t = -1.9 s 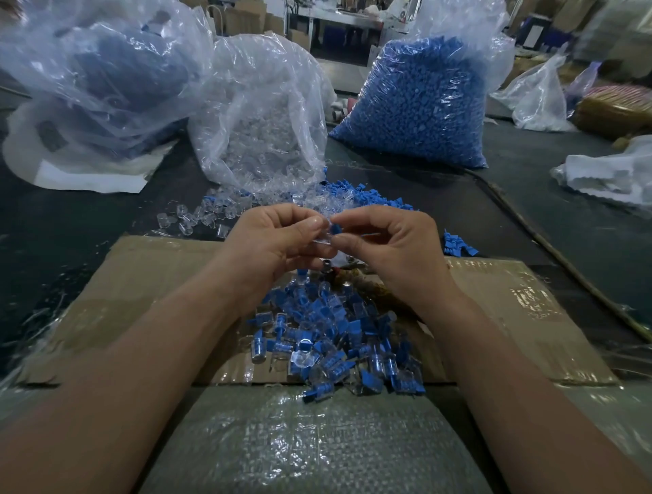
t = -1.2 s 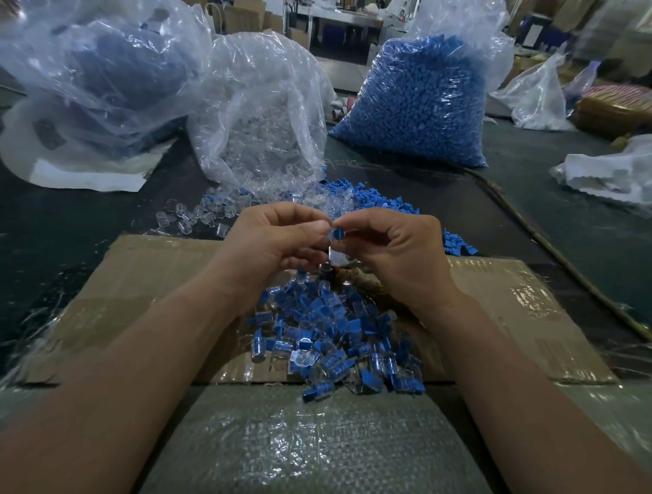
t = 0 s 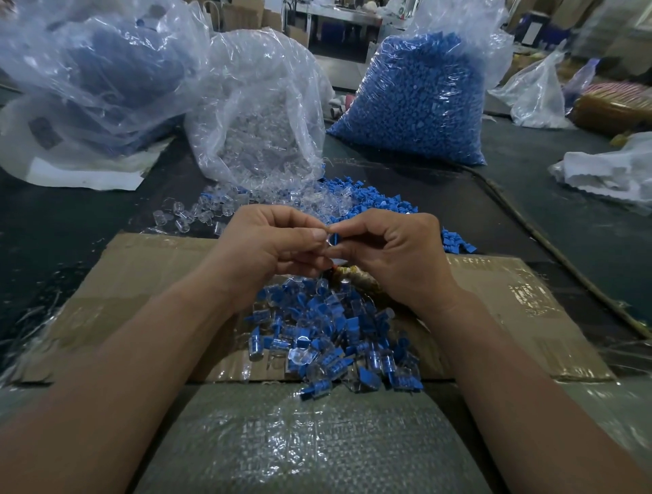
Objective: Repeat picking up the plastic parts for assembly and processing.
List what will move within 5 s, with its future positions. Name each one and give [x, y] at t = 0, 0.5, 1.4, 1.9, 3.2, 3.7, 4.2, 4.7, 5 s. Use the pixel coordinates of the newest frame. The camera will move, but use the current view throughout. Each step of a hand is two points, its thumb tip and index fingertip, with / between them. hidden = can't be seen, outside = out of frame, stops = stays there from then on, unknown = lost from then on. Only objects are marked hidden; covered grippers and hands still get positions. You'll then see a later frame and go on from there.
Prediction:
pliers with wrapped handle: [343, 272] [343, 272] [347, 268] [360, 208] [338, 221] stops
small blue plastic part: [333, 238] [330, 239] [308, 220] [299, 206] [296, 201] stops
left hand: [326, 242]/[328, 238] [325, 247]/[324, 242] [302, 226]/[304, 223] [295, 211]/[295, 206] [297, 208]/[297, 204] [298, 209]/[298, 205] [294, 209]/[295, 208] stops
right hand: [327, 245]/[327, 220] [325, 249]/[327, 226] [368, 292]/[364, 264] [367, 233]/[377, 228] [339, 245]/[349, 237] [339, 245]/[348, 240] [340, 249]/[348, 246] [342, 250]/[351, 248] [343, 249]/[347, 244]

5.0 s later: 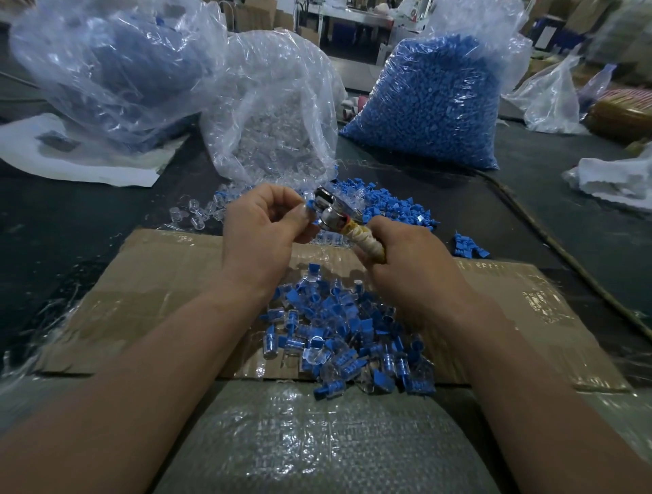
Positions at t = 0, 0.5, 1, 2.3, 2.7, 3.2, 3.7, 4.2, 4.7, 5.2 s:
pliers with wrapped handle: [349, 226] [368, 251] [364, 273] stops
small blue plastic part: [309, 204] [348, 243] hidden hidden hidden hidden hidden hidden hidden hidden
small blue plastic part: hidden hidden hidden hidden [381, 218] [343, 224] [342, 226] [345, 229] [346, 231] [346, 235]
small clear plastic housing: hidden hidden hidden [295, 208] [324, 220] [335, 225] [336, 230] [338, 232] [339, 234] hidden
left hand: [307, 209]/[311, 207] [340, 235]/[337, 233] [254, 191]/[255, 174] [288, 209]/[290, 204] [318, 229]/[317, 217] [336, 234]/[335, 219] [340, 236]/[343, 225] [342, 235]/[340, 226] [336, 238]/[338, 230] [341, 241]/[341, 234]
right hand: [356, 250]/[361, 245] [363, 277]/[370, 257] [367, 296]/[370, 253] [379, 244]/[374, 239] [376, 219]/[382, 211] [342, 229]/[342, 214] [336, 234]/[341, 214] [335, 238]/[336, 204] [341, 239]/[341, 202] [343, 239]/[341, 218]

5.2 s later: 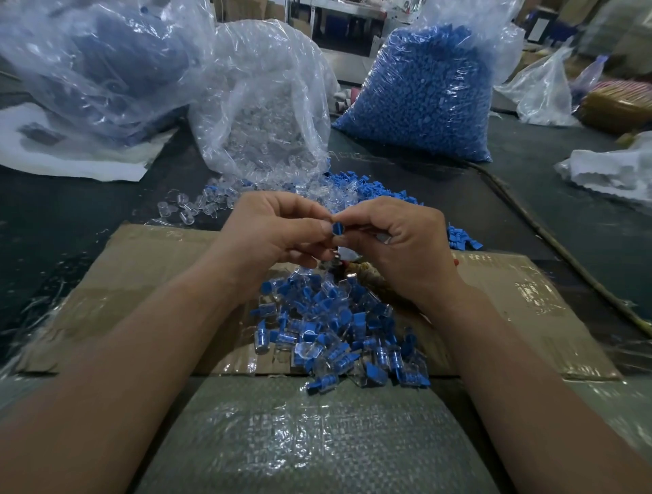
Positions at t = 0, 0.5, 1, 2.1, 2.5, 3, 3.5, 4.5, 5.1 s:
pliers with wrapped handle: [354, 270] [354, 270] [354, 270] [379, 194] [351, 210] [344, 214] [343, 216] [368, 264] [367, 271]
small blue plastic part: [337, 228] [336, 233] [325, 219] [312, 201] [309, 193] [305, 195] [305, 198] hidden hidden
left hand: [332, 234]/[332, 227] [331, 236]/[331, 232] [322, 223]/[321, 222] [308, 206]/[309, 202] [308, 201]/[308, 196] [303, 201]/[308, 199] [303, 205]/[307, 203] [281, 205]/[295, 198] [285, 225]/[295, 209]
right hand: [334, 232]/[333, 211] [330, 236]/[328, 215] [386, 285]/[377, 247] [373, 218]/[397, 225] [348, 237]/[368, 233] [343, 237]/[362, 241] [342, 239]/[355, 236] [378, 299]/[380, 250] [388, 223]/[383, 217]

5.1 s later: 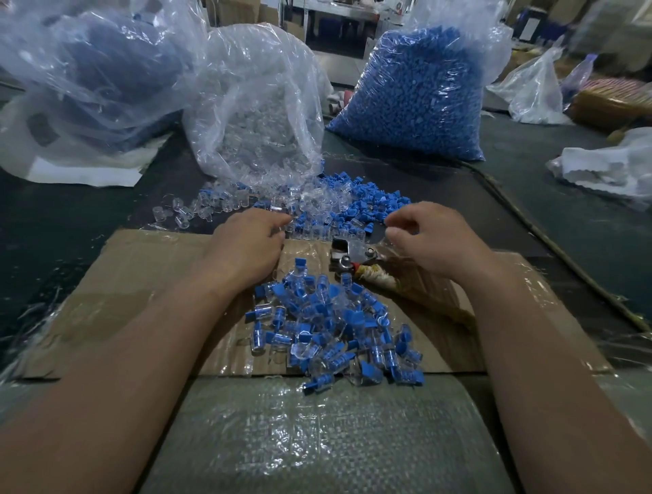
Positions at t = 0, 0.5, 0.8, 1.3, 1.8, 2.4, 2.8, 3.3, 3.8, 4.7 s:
small blue plastic part: hidden hidden hidden [336, 216] [331, 215] [332, 218] [329, 223] [337, 228] [336, 232] [324, 221]
small clear plastic housing: hidden hidden [279, 210] [307, 213] [323, 219] [326, 221] [328, 225] [330, 230] hidden hidden
left hand: [281, 227]/[290, 210] [282, 225]/[285, 220] [272, 203]/[280, 187] [304, 215]/[304, 209] [325, 223]/[324, 211] [327, 222]/[330, 213] [323, 229]/[323, 224] [324, 230]/[333, 230] [332, 238]/[331, 234] [320, 223]/[318, 223]
right hand: [382, 222]/[377, 217] [375, 232]/[364, 227] [378, 227]/[371, 224] [336, 216]/[341, 213] [334, 217]/[334, 212] [319, 223]/[334, 225] [320, 238]/[316, 194] [333, 236]/[330, 204] [331, 240]/[328, 210] [386, 306]/[369, 254]

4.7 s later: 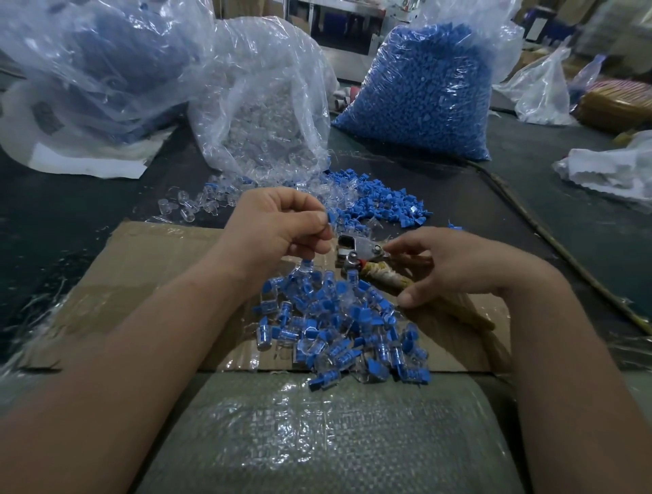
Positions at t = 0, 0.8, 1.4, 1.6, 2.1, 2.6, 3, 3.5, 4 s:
pliers with wrapped handle: [371, 269] [375, 209] [361, 212] [360, 215] [355, 217] [352, 218] [361, 223] [364, 258] [362, 264]
small blue plastic part: [331, 217] [321, 206] [318, 194] [318, 193] [316, 198] [311, 197] [308, 194] [338, 260] hidden
left hand: [327, 219]/[326, 219] [317, 210]/[318, 207] [313, 198]/[314, 194] [313, 199]/[317, 195] [314, 200]/[317, 199] [311, 199]/[312, 198] [302, 197]/[307, 193] [339, 248]/[339, 248] [336, 220]/[325, 238]
right hand: [391, 303]/[375, 251] [380, 230]/[388, 223] [351, 234]/[366, 226] [352, 235]/[367, 229] [351, 234]/[362, 232] [353, 236]/[358, 235] [364, 240]/[366, 234] [360, 285]/[368, 253] [368, 233]/[372, 244]

